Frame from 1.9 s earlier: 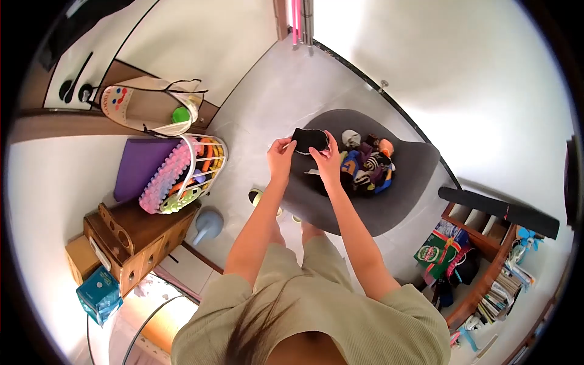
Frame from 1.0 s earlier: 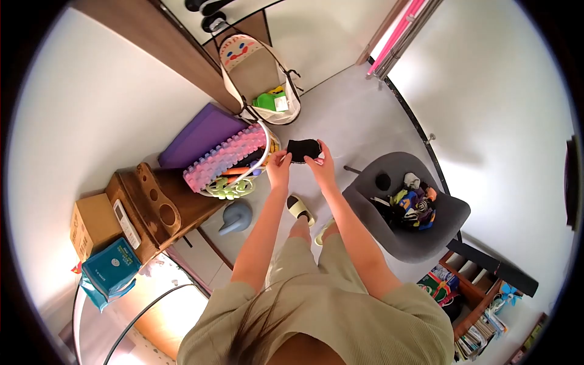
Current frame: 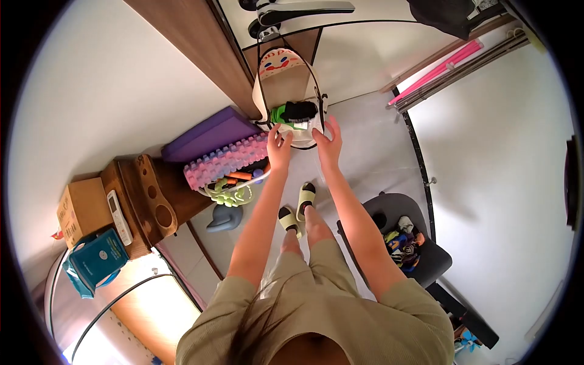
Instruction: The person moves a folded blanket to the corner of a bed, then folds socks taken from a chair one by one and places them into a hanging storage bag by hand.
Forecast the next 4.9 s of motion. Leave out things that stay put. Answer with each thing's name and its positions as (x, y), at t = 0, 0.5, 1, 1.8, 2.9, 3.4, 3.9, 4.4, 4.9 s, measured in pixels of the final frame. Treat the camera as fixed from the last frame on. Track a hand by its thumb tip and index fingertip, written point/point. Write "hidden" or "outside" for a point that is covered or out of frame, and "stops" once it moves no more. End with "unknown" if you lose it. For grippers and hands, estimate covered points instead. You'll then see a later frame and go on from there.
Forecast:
purple sock with yellow patch: hidden hidden hidden hidden (409, 262) (415, 273) (416, 258) (391, 230) (333, 180)
left hand: (289, 134)/(281, 125) (291, 167)/(290, 160) (320, 194)/(324, 187) (393, 245)/(395, 243) (414, 256)/(410, 255) (414, 266)/(411, 268) (412, 254)/(414, 252) (389, 237)/(392, 223) (324, 182)/(314, 176)
right hand: (316, 130)/(330, 118) (315, 165)/(325, 151) (343, 203)/(350, 191) (399, 258)/(404, 253) (412, 261)/(412, 258) (417, 277)/(416, 274) (417, 261)/(419, 258) (395, 232)/(399, 225) (343, 188)/(343, 182)

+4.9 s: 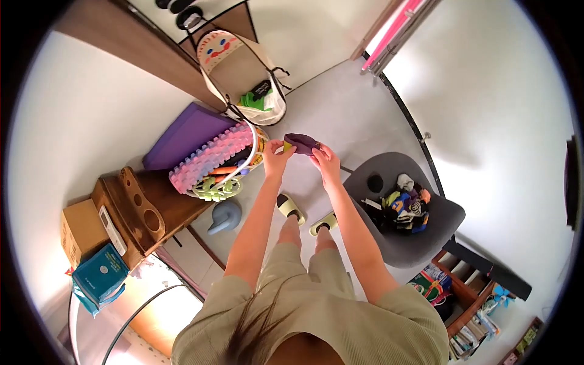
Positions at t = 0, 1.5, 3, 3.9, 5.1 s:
purple sock with yellow patch: (302, 143) (257, 103) stops
blue and orange sock: (422, 224) (422, 224) (419, 220) (403, 200) (279, 117)
left hand: (294, 148)/(282, 145) (294, 147)/(296, 140) (425, 227)/(424, 222) (425, 215)/(423, 205) (262, 127)/(257, 121)
right hand: (315, 150)/(315, 144) (309, 143)/(306, 135) (424, 228)/(427, 227) (431, 211)/(433, 203) (287, 118)/(286, 116)

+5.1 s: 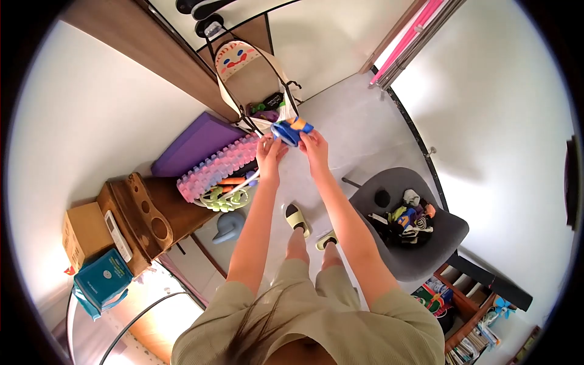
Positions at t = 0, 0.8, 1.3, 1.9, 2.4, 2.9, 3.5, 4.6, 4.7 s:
blue and orange sock: (291, 130) (267, 105) stops
black smiley socks with tag: (381, 227) (381, 227) (381, 227) (381, 227) (383, 228) (379, 226) (401, 211) (305, 134) (296, 127)
left hand: (278, 141)/(272, 135) (296, 161)/(294, 155) (368, 194)/(368, 188) (407, 221)/(406, 217) (387, 228)/(391, 221) (383, 221)/(383, 218) (408, 207)/(405, 204) (292, 140)/(290, 135) (283, 134)/(282, 130)
right hand: (302, 133)/(302, 132) (309, 157)/(302, 151) (375, 193)/(371, 187) (406, 231)/(406, 224) (400, 235)/(406, 224) (397, 237)/(400, 230) (422, 225)/(422, 220) (332, 148)/(337, 138) (322, 142)/(327, 130)

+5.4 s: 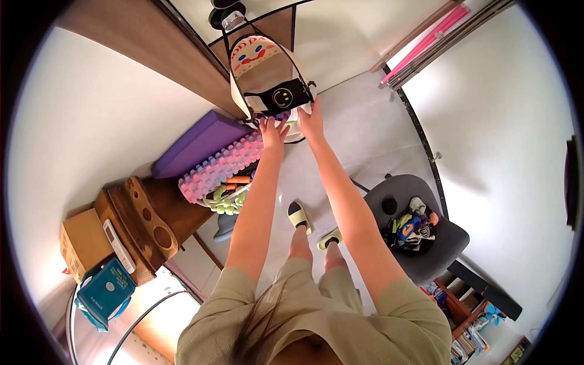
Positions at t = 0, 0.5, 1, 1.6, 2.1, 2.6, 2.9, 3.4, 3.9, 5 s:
black smiley socks with tag: (278, 98) (281, 109) stops
rolled black sock: (390, 205) (390, 205) (390, 205) (390, 205) (392, 206) (406, 195) (396, 185) (345, 167) (293, 122) (318, 132)
left hand: (273, 120)/(264, 117) (300, 153)/(300, 142) (368, 188)/(371, 181) (387, 210)/(385, 204) (393, 207)/(392, 197) (404, 199)/(403, 187) (389, 192)/(390, 177) (340, 176)/(333, 160) (288, 134)/(277, 122) (363, 188)/(363, 176)
right hand: (300, 109)/(319, 96) (315, 149)/(323, 133) (372, 187)/(376, 174) (390, 217)/(396, 211) (389, 213)/(396, 205) (402, 205)/(410, 197) (390, 198)/(400, 187) (346, 183)/(353, 168) (302, 136)/(309, 120) (371, 193)/(371, 183)

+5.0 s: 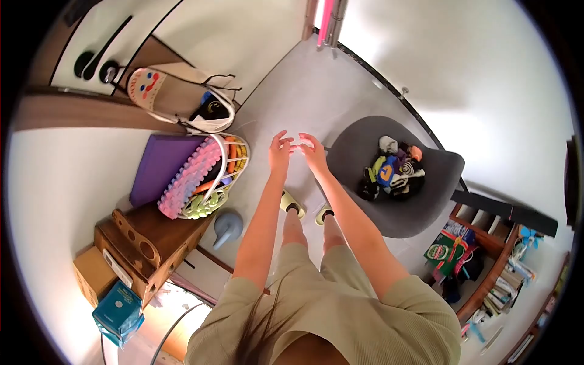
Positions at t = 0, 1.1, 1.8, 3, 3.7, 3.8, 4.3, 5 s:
blue and orange sock: (386, 172) (382, 171) (383, 172) (275, 145) (207, 107) stops
left hand: (287, 143)/(285, 132) (381, 174)/(381, 170) (396, 170)/(392, 167) (267, 141)/(267, 145) (201, 122)/(191, 121) (201, 126)/(196, 123) (229, 136)/(225, 129) (327, 151)/(326, 143)
right hand: (302, 145)/(300, 135) (391, 182)/(389, 179) (402, 177)/(400, 177) (282, 138)/(281, 136) (204, 115)/(206, 103) (209, 121)/(210, 106) (236, 130)/(233, 125) (332, 153)/(328, 146)

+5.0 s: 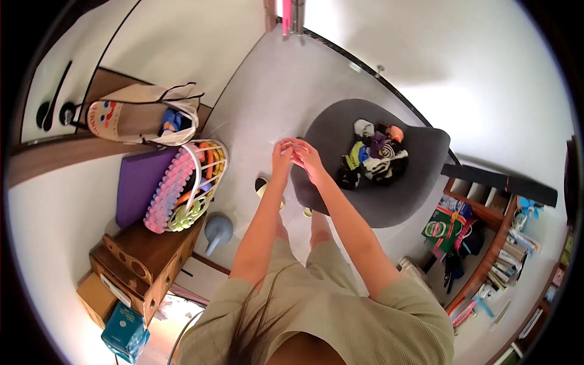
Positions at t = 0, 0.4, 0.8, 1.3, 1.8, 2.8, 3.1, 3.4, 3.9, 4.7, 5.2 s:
lime green and black sock: (353, 155) (353, 155) (353, 152) (352, 158) (341, 149) (211, 137) (188, 131) (175, 117) (181, 124) stops
left hand: (290, 148)/(290, 139) (336, 154)/(337, 150) (353, 157)/(354, 155) (362, 153)/(356, 152) (352, 150)/(349, 143) (197, 144)/(185, 141) (172, 139)/(166, 139) (155, 129)/(150, 124) (184, 141)/(180, 134) (312, 145)/(308, 134) (357, 148)/(354, 142)
right hand: (297, 149)/(292, 142) (341, 163)/(341, 155) (350, 166)/(352, 158) (368, 163)/(367, 160) (356, 161)/(356, 156) (216, 141)/(217, 138) (188, 139)/(190, 136) (167, 133)/(176, 121) (188, 144)/(188, 133) (321, 151)/(320, 143) (370, 151)/(378, 143)

